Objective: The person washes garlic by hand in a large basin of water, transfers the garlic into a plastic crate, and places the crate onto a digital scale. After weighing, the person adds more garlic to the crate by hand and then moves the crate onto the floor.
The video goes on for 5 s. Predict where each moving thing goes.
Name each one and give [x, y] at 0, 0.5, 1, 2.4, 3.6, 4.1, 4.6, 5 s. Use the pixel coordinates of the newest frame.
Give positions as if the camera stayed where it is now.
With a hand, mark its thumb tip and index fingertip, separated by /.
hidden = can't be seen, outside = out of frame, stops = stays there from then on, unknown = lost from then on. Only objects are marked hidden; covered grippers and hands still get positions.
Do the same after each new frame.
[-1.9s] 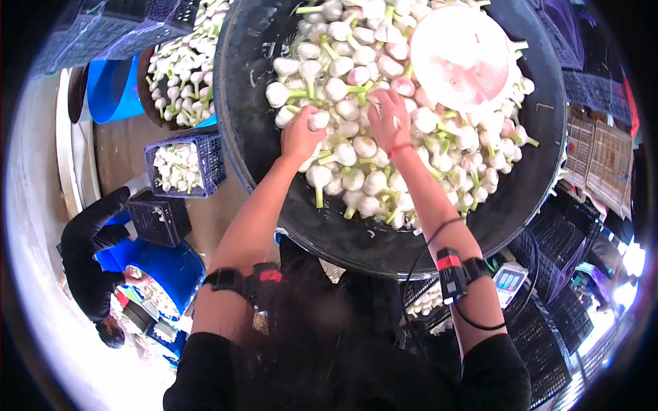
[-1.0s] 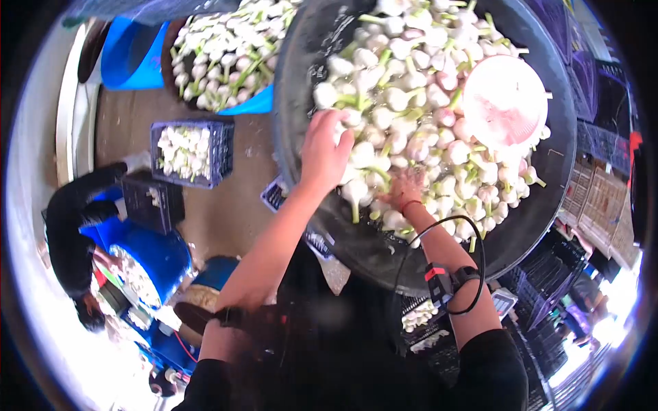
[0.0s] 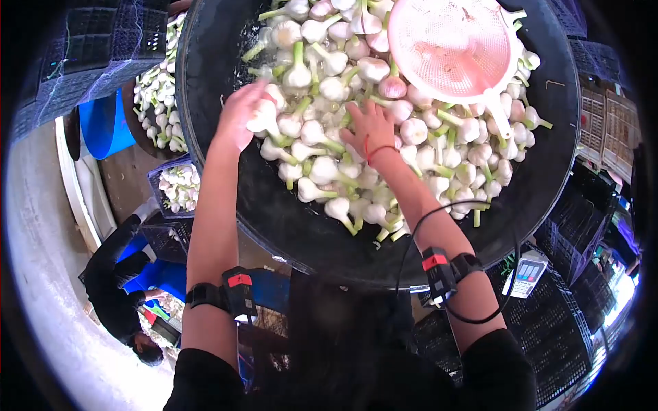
handful of garlic bulbs: [264, 110] [293, 149] [266, 273] hidden hidden hidden hidden hidden
handful of garlic bulbs: hidden hidden hidden hidden hidden [379, 177] [300, 161] [306, 206]
left hand: [263, 84]/[269, 96] [303, 150]/[300, 126] [264, 281]/[263, 264] [384, 211]/[388, 210] [369, 190]/[367, 172] [386, 170]/[378, 169] [307, 147]/[305, 131] [303, 192]/[314, 173]
right hand: [346, 132]/[352, 109] [320, 153]/[321, 133] [275, 283]/[282, 260] [401, 199]/[387, 202] [378, 186]/[385, 171] [416, 142]/[426, 137] [383, 150]/[400, 131] [363, 182]/[375, 159]

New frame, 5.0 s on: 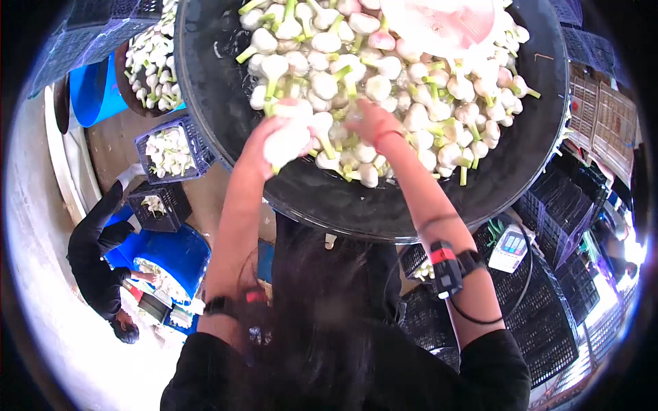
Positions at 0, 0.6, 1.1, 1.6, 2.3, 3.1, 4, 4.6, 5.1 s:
garlic bulb: [355, 115] [312, 239] hidden hidden hidden hidden hidden hidden hidden
handful of garlic bulbs: hidden hidden hidden [331, 74] [280, 80] [276, 17] hidden hidden hidden
left hand: [289, 119]/[301, 106] [211, 197]/[196, 187] [324, 69]/[315, 50] [330, 59]/[318, 58] [285, 68]/[289, 48] [281, 3]/outside [248, 262]/[249, 254] [341, 333]/[342, 332] [335, 351]/[335, 350]
right hand: [350, 126]/[361, 105] [311, 255]/[309, 231] [334, 81]/[332, 61] [365, 87]/[370, 85] [340, 9]/[348, 3] [319, 13]/outside [264, 260]/[241, 243] [311, 251]/[289, 239] [373, 288]/[378, 280]

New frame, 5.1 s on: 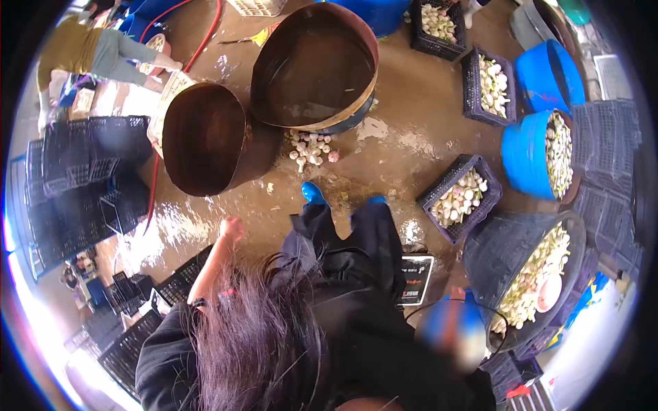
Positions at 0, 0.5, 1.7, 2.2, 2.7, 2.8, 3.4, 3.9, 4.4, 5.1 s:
left hand: [243, 221]/[243, 221] [269, 201]/[269, 200] [291, 168]/[293, 168] [302, 172]/[301, 170] [312, 171]/[312, 167] [306, 175]/[306, 172] [287, 182]/[287, 180] [297, 168]/[298, 167] [241, 186]/[240, 188] [332, 127]/[333, 128]
right hand: [452, 285]/[454, 286] [465, 224]/[466, 221] [402, 261]/[400, 263] [407, 253]/[403, 254] [406, 257]/[401, 256] [400, 257]/[395, 258] [407, 242]/[403, 244] [403, 256]/[398, 258] [400, 218]/[398, 216] [445, 232]/[440, 235]

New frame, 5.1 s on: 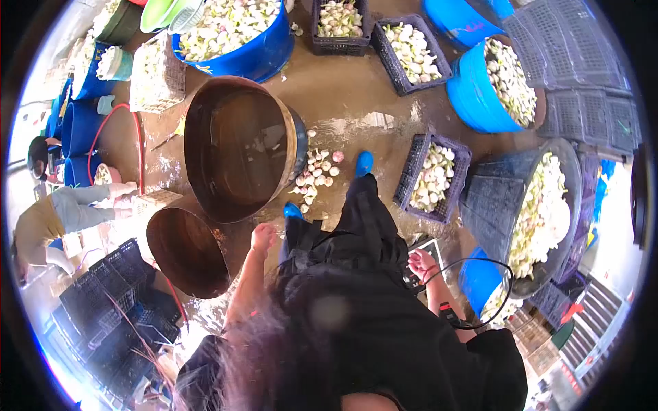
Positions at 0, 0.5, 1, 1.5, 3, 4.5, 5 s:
left hand: [271, 225]/[273, 224] [310, 223]/[310, 220] [318, 206]/[318, 207] [301, 222]/[302, 223] [350, 129]/[351, 132] [339, 119]/[339, 120] [408, 127]/[409, 126]
right hand: [418, 248]/[414, 253] [454, 161]/[451, 163] [472, 173]/[470, 178] [421, 99]/[418, 100] [458, 28]/[453, 30] outside [319, 10]/[322, 15]

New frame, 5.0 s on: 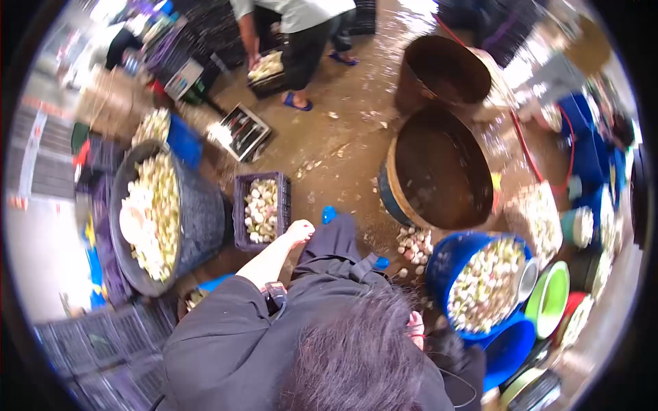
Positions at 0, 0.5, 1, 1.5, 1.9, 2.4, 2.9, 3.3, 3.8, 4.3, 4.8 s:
purple plastic crate of garlic: [261, 210] [261, 210] [261, 210] [261, 210] [261, 210] [261, 210] [261, 210] [252, 182] [241, 146] [223, 125] [184, 125]
left hand: [312, 230]/[311, 231] [233, 230]/[234, 229] [257, 245]/[257, 244] [251, 213]/[255, 213] [261, 210]/[258, 214] [262, 210]/[261, 211] [284, 258]/[281, 268] [258, 235]/[261, 239] [227, 179]/[234, 182] [206, 142]/[206, 148] [161, 182]/[160, 185]
right hand: [416, 312]/[412, 310] [376, 181]/[375, 185] [301, 109]/[303, 111] [168, 186]/[168, 188] [176, 168]/[168, 167] [173, 170]/[167, 171] [191, 183]/[187, 184] [262, 170]/[263, 166] [244, 115]/[246, 115] [241, 97]/[241, 98] [147, 144]/[143, 146]

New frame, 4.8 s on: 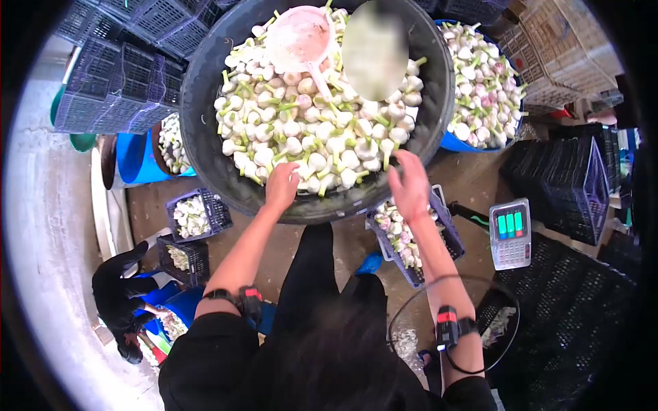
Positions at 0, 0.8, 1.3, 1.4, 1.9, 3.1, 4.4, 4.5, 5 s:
handful of garlic bulbs: hidden [329, 133] [276, 144] [282, 150] [422, 245] hidden hidden hidden hidden
handful of garlic bulbs: hidden hidden hidden hidden hidden hidden [324, 182] [306, 179] [260, 164]
left hand: [299, 174]/[297, 166] [318, 134]/[329, 125] [277, 130]/[290, 133] [281, 136]/[295, 138] [407, 215]/[412, 197] [311, 167]/[314, 175] [325, 180]/[325, 175] [300, 168]/[302, 170] [261, 158]/[262, 151]
right hand: [392, 175]/[400, 156] [357, 127]/[366, 121] [328, 143]/[331, 137] [332, 150]/[334, 142] [436, 245]/[443, 237] [334, 159]/[333, 160] [347, 159]/[349, 150] [326, 158]/[329, 153] [297, 172]/[302, 171]

